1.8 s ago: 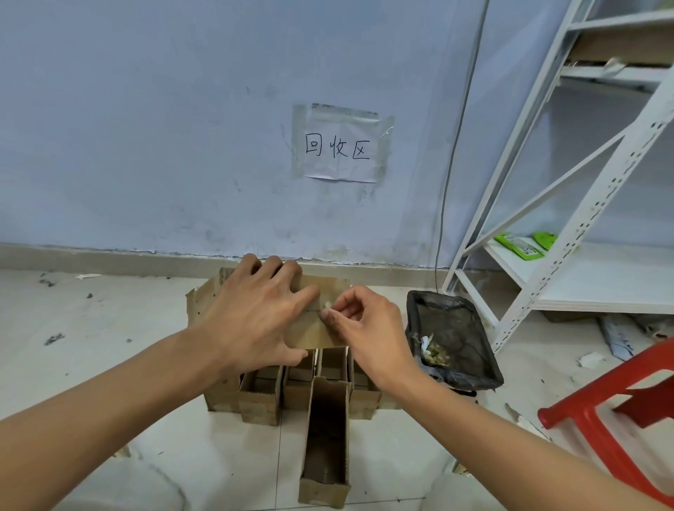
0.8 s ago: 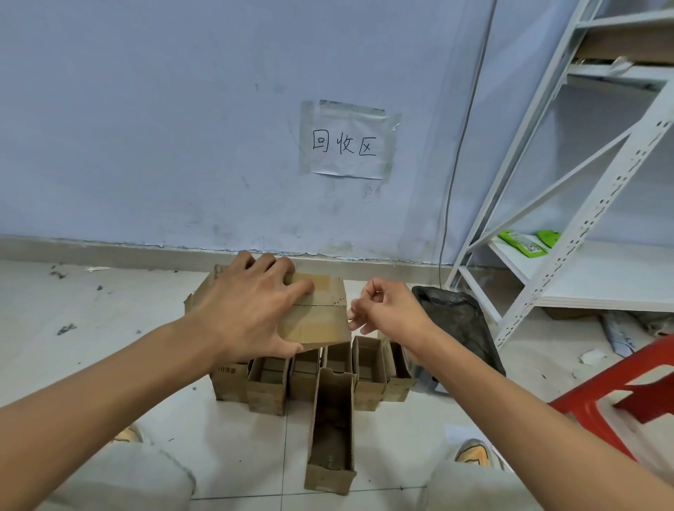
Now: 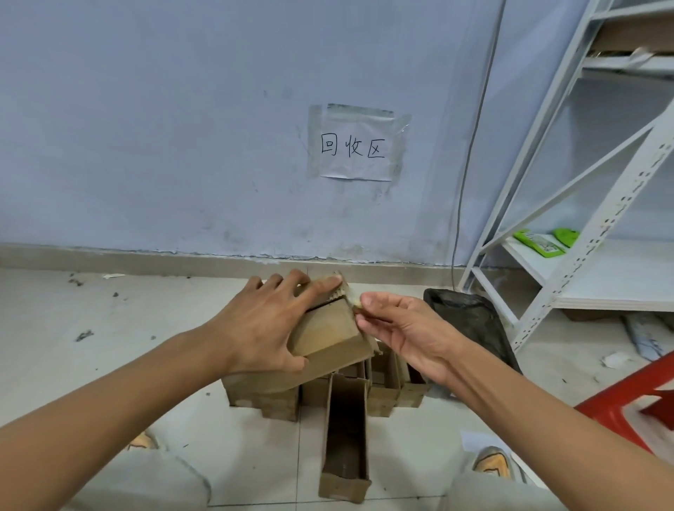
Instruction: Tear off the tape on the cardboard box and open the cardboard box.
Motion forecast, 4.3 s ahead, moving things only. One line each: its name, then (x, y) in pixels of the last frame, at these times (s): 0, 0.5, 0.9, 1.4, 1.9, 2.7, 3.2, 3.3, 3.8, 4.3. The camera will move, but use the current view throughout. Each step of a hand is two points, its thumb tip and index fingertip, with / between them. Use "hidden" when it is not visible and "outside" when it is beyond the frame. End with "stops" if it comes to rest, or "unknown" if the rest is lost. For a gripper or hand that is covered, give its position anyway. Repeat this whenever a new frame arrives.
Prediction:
plain brown cardboard box: (305, 342) (310, 362) (313, 347) (306, 334) (309, 331) (313, 341) (314, 326) (315, 324) (310, 316) (316, 309)
strip of clear tape: (356, 307) (340, 321) (342, 321) (355, 303) (364, 295) (369, 293) (364, 303) (362, 302) (364, 295) (361, 296)
left hand: (312, 364)/(336, 273) (334, 368)/(348, 286) (335, 370)/(354, 287) (342, 354)/(346, 274) (352, 359)/(356, 279) (352, 341)/(347, 282) (355, 353)/(358, 288) (355, 353)/(358, 287) (352, 355)/(350, 284) (357, 353)/(354, 281)
right hand: (363, 306)/(356, 303) (352, 317)/(340, 319) (349, 315)/(342, 319) (360, 300)/(349, 300) (365, 292)/(354, 296) (369, 287)/(364, 294) (368, 291)/(367, 282) (366, 289)/(368, 287) (366, 289)/(364, 303) (361, 294)/(358, 301)

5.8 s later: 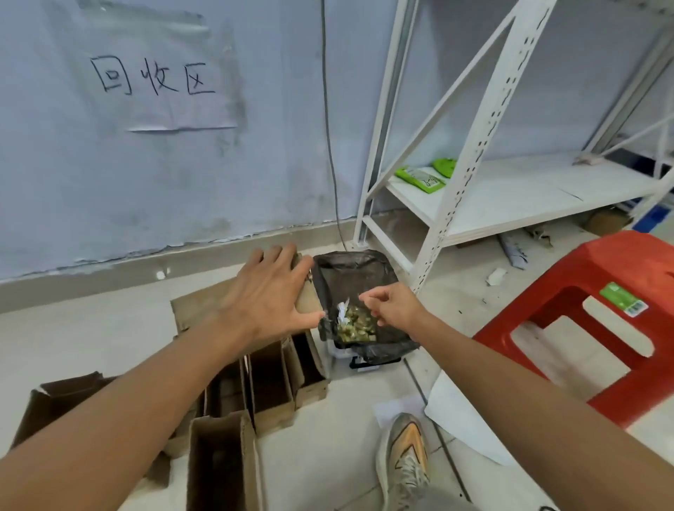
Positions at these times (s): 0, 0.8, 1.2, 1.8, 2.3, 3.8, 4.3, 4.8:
plain brown cardboard box: (251, 308) (256, 306) (247, 319) (188, 304) (156, 273) (157, 322) (158, 340) (169, 329)
strip of clear tape: (365, 303) (354, 320) hidden hidden hidden hidden hidden hidden
left hand: (325, 316)/(302, 270) (317, 306)/(298, 266) (308, 280)/(279, 243) (181, 246)/(169, 236) (133, 227)/(114, 202) (89, 295)/(112, 303) (110, 294)/(117, 328) (122, 306)/(122, 325)
right hand: (366, 299)/(362, 301) (358, 322)/(357, 324) (317, 297)/(318, 299) (172, 283)/(216, 264) (133, 234)/(182, 221) (201, 278)/(178, 268) (193, 305)/(169, 239) (212, 259)/(220, 271)

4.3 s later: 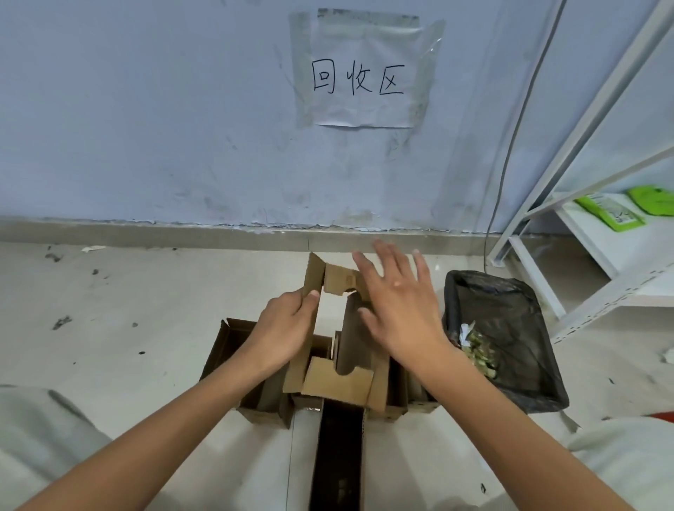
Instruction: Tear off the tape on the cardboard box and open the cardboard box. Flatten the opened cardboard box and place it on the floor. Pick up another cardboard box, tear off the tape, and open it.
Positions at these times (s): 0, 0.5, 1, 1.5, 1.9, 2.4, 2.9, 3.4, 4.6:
plain brown cardboard box: (339, 337) (347, 329) (346, 306) (343, 307) (350, 301) (351, 241) (339, 263) (339, 259) (336, 277)
cardboard box with white label: (339, 461) (339, 461) (339, 461) (339, 461) (339, 461) hidden hidden hidden (338, 427)
left hand: (315, 289)/(315, 319) (318, 299)/(312, 312) (284, 304)/(294, 293) (247, 292)/(271, 264) (270, 275)/(277, 286) (305, 260)/(303, 258) (308, 279)/(306, 276) (314, 276)/(306, 271) (299, 357)/(309, 384)
right hand: (365, 311)/(361, 250) (389, 274)/(395, 288) (414, 273)/(412, 294) (422, 294)/(402, 312) (419, 315)/(419, 309) (397, 261)/(400, 267) (374, 277)/(383, 268) (374, 279)/(380, 275) (369, 403)/(368, 409)

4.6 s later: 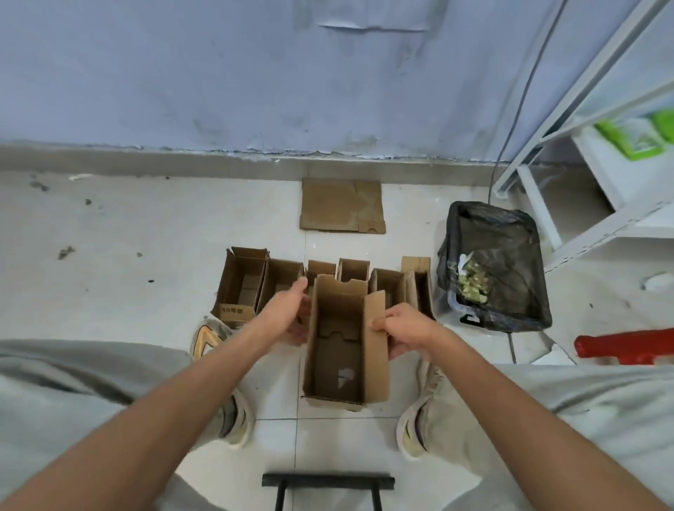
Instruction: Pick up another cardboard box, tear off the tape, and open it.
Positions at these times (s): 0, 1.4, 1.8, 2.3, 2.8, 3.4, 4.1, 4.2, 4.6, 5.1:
cardboard box with white label: (343, 342) (331, 209) (322, 185) (319, 182) (323, 179) (320, 176) (312, 182) (314, 181) (314, 184) (338, 204)
strip of clear tape: hidden hidden (360, 176) (355, 180) (350, 179) (348, 171) (345, 171) (347, 172) (364, 157) (350, 162)
left hand: (307, 283)/(316, 307) (341, 188)/(308, 162) (329, 220)/(338, 139) (327, 223)/(337, 137) (328, 221)/(336, 138) (327, 215)/(326, 132) (314, 217)/(320, 132) (317, 219)/(323, 135) (318, 217)/(338, 115) (324, 230)/(347, 144)
right hand: (371, 323)/(370, 327) (370, 155)/(367, 173) (344, 183)/(367, 153) (349, 180)/(346, 167) (353, 166)/(354, 160) (358, 157)/(359, 155) (356, 178)/(339, 152) (352, 175)/(339, 159) (365, 153)/(362, 153) (348, 153)/(343, 152)

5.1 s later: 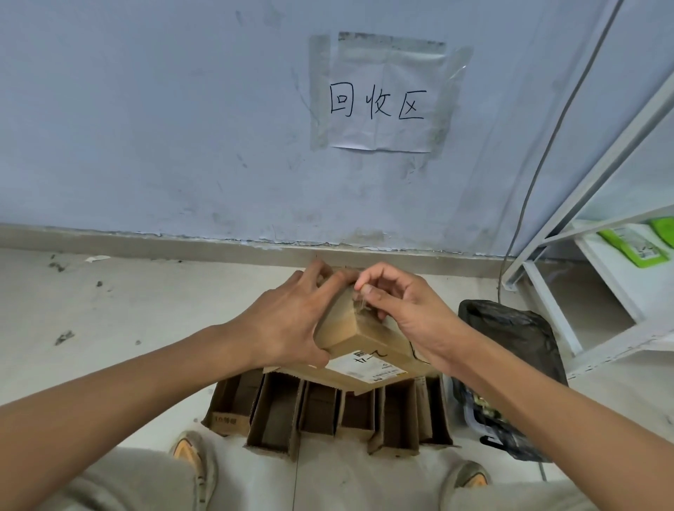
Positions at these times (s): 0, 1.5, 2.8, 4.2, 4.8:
cardboard box with white label: (348, 337) (347, 302) (347, 302) (328, 291) (332, 298)
strip of clear tape: (361, 298) (366, 292) (366, 300) (346, 288) (363, 293)
left hand: (332, 359)/(358, 274) (355, 333)/(353, 262) (357, 334)/(356, 260) (348, 326)/(344, 256) (345, 330)/(332, 264)
right hand: (359, 288)/(354, 289) (383, 281)/(377, 287) (380, 288)/(357, 293) (347, 287)/(351, 286) (364, 283)/(363, 292)

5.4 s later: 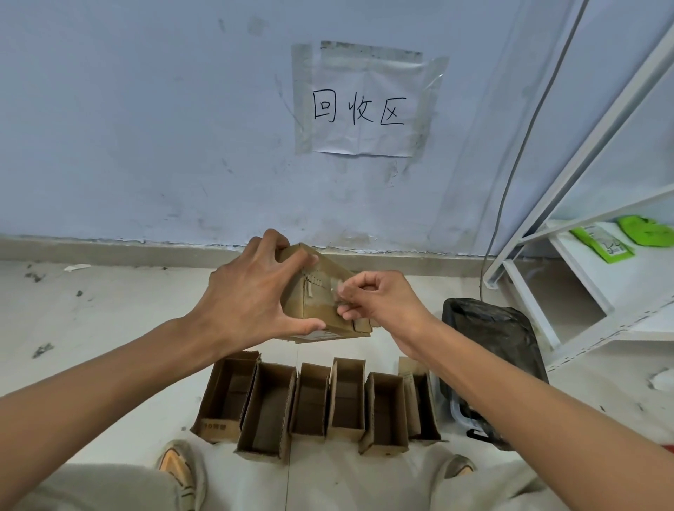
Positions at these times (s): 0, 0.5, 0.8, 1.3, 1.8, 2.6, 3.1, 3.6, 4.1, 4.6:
cardboard box with white label: (314, 297) (316, 300) (314, 297) (324, 296) (334, 314) (327, 308) (330, 306) (332, 294) (327, 287) (322, 287)
strip of clear tape: (337, 290) (342, 292) (346, 301) (360, 303) (357, 309) (360, 307) (363, 298) (370, 291) (362, 286) (356, 285)
left hand: (325, 328)/(311, 262) (326, 332)/(313, 265) (327, 333)/(318, 264) (336, 341)/(329, 270) (341, 355)/(328, 289) (327, 349)/(333, 295) (322, 348)/(332, 290) (320, 337)/(329, 279) (324, 330)/(327, 274) (321, 331)/(323, 276)
right hand: (337, 289)/(340, 292) (342, 292)/(343, 282) (352, 303)/(343, 299) (362, 301)/(368, 286) (358, 303)/(354, 305) (362, 308)/(358, 305) (376, 289)/(368, 299) (374, 292)/(381, 287) (362, 283)/(360, 280) (354, 287)/(360, 286)

